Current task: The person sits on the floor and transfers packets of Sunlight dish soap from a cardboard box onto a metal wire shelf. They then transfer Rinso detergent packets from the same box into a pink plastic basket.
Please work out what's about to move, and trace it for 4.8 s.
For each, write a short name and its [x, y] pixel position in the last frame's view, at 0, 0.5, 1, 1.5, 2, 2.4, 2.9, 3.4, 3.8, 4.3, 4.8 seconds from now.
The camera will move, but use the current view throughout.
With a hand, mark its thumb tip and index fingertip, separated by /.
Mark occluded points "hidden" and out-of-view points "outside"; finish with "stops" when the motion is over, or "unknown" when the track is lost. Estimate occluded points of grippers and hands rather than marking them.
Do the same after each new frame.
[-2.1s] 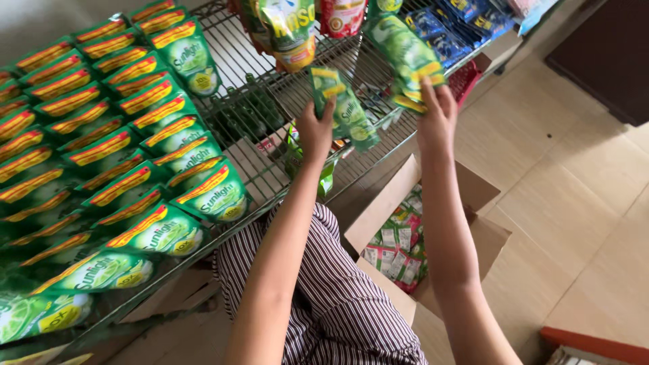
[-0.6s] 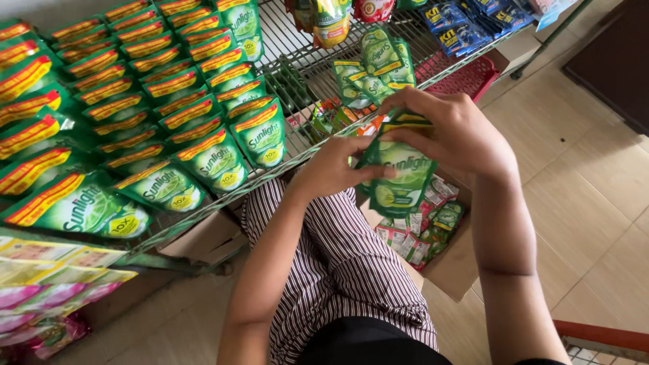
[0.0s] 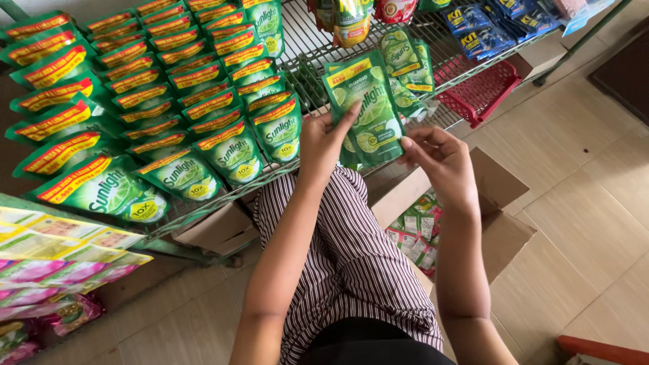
green Sunlight dish soap packet: [365, 109] [372, 107] [365, 116] [369, 115] [390, 109] [409, 53] outside [283, 3] [275, 5] [268, 3] [268, 3]
green Sunlight dish soap packet: [348, 147] [352, 129] [343, 129] [345, 130] [353, 125] [348, 102] [337, 79] [324, 75] [323, 74] [322, 76] [327, 84]
left hand: [356, 109]/[357, 127] [363, 133]/[368, 139] [352, 144]/[367, 150] [350, 143]/[355, 162] [348, 142]/[351, 158] [334, 112]/[330, 97] [322, 88]/[327, 80] [310, 86]/[305, 74] [310, 85]/[307, 75] [308, 88]/[303, 77] [316, 93]/[313, 83]
right hand: [409, 140]/[408, 135] [409, 133]/[404, 133] [389, 144]/[402, 137] [392, 147]/[406, 147] [397, 133]/[387, 138] [423, 84]/[415, 86] [385, 27]/[380, 29] [303, 35]/[299, 40] [294, 35]/[290, 41] [313, 40]/[308, 34] [349, 99]/[344, 90]

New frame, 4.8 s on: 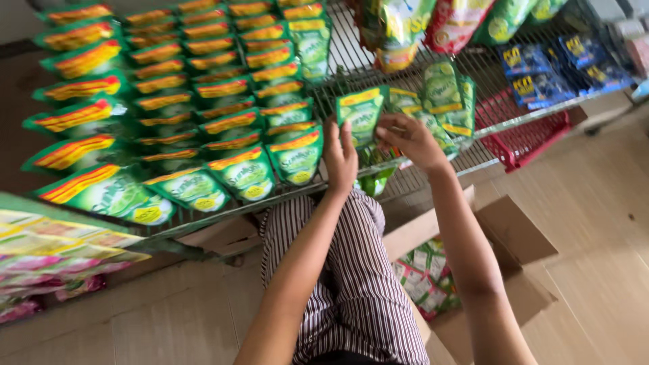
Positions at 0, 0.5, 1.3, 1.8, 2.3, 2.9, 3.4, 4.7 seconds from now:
green Sunlight dish soap packet: [360, 116] [374, 98] [322, 55] [316, 58] [316, 66] stops
green Sunlight dish soap packet: [436, 135] [436, 135] [436, 135] [436, 135] [436, 135] [436, 135] [380, 184] [378, 214]
left hand: [346, 125]/[345, 114] [348, 126]/[339, 101] [336, 116]/[323, 93] [340, 116]/[326, 92] [337, 116]/[323, 94] [372, 129]/[372, 110] [377, 208]/[380, 208] [351, 209]/[367, 207]
right hand: [383, 132]/[378, 121] [390, 110]/[386, 109] [340, 70]/[337, 72] [334, 68]/[331, 69] [336, 71]/[338, 65] [435, 153]/[447, 129] [394, 225]/[409, 199] [410, 237]/[416, 222]

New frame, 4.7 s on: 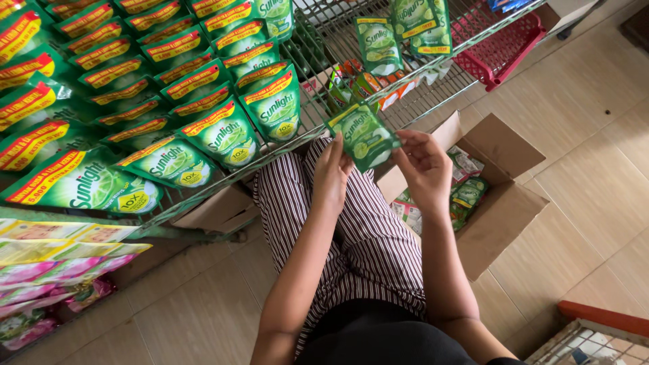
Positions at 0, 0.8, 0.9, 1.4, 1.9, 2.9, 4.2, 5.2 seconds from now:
green Sunlight dish soap packet: [364, 137] [368, 68] [365, 58] [315, 2] [304, 7] outside stops
green Sunlight dish soap packet: [378, 46] [378, 46] [378, 46] [378, 46] [378, 46] [378, 46] [356, 95] [352, 105]
left hand: [337, 136]/[352, 136] [350, 80]/[356, 76] [349, 80]/[344, 64] [334, 89]/[319, 54] [338, 90]/[319, 58] [339, 92]/[321, 63] [357, 121]/[361, 137] [332, 120]/[335, 114]
right hand: [396, 150]/[401, 134] [388, 89]/[383, 87] [384, 80]/[380, 80] [335, 30]/[332, 31] [324, 34]/[322, 32] [352, 41]/[358, 18] [385, 117]/[388, 103] [385, 147]/[379, 129]

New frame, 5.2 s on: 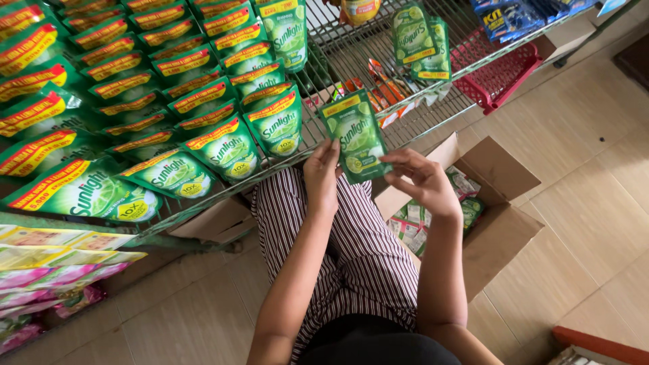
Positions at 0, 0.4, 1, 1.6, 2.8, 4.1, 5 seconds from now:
green Sunlight dish soap packet: [356, 136] [364, 135] [355, 65] [317, 51] [313, 56] stops
green Sunlight dish soap packet: [414, 34] [414, 34] [414, 34] [414, 34] [414, 34] [405, 112] [385, 105]
left hand: [335, 146]/[339, 139] [347, 140]/[351, 138] [345, 134]/[330, 101] [348, 134]/[334, 104] [376, 122]/[377, 98] [368, 147]/[376, 142] [357, 144]/[362, 142]
right hand: [390, 179]/[384, 161] [387, 153]/[384, 142] [378, 83]/[374, 83] [337, 66]/[333, 66] [427, 73]/[444, 67] [437, 82]/[455, 56] [401, 140]/[404, 147]

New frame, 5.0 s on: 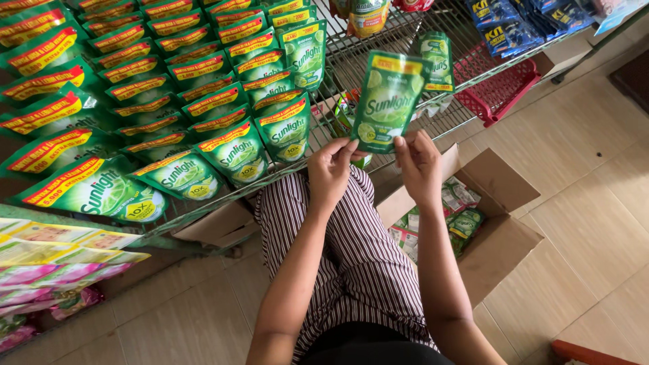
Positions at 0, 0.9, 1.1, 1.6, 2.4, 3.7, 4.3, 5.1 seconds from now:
green Sunlight dish soap packet: [387, 102] [324, 77] [325, 74] [316, 66] stops
green Sunlight dish soap packet: [436, 61] [436, 61] [436, 61] [436, 61] [436, 61] [445, 117] [390, 100] [378, 112]
left hand: [355, 144]/[359, 141] [352, 156]/[340, 126] [352, 157]/[343, 130] [353, 153]/[344, 129] [356, 136]/[348, 109] [399, 147]/[405, 136] [355, 135]/[369, 132] [356, 152]/[359, 145]
right hand: [399, 140]/[401, 148] [341, 92]/[340, 89] [338, 95]/[339, 92] [332, 97]/[332, 93] [416, 71]/[416, 65] [444, 76]/[443, 63] [395, 140]/[392, 131] [392, 127]/[387, 123]

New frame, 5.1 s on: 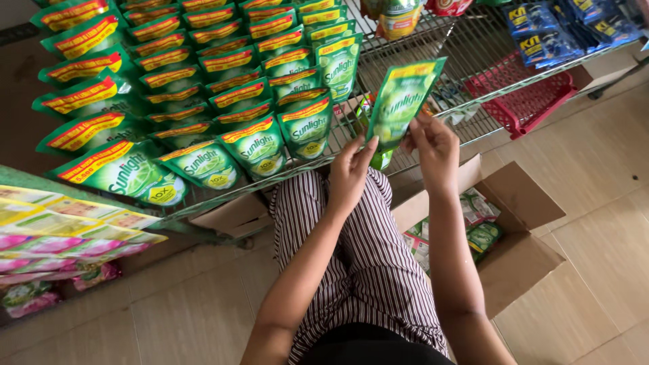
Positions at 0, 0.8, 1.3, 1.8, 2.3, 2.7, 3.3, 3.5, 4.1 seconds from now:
green Sunlight dish soap packet: [403, 102] [346, 83] [341, 85] [322, 100] stops
left hand: [374, 145]/[378, 138] [364, 159]/[359, 139] [365, 161]/[363, 143] [367, 161]/[365, 143] [377, 169]/[374, 145] [456, 196]/[460, 162] [474, 199]/[494, 171] [478, 198]/[493, 167] [485, 193]/[494, 167]
right hand: [413, 120]/[408, 116] [363, 99]/[361, 99] [358, 102]/[357, 99] [358, 107]/[361, 88] [392, 113]/[414, 88] [497, 228]/[533, 219] [495, 222]/[503, 212] [500, 213]/[511, 204] [483, 217]/[489, 212]

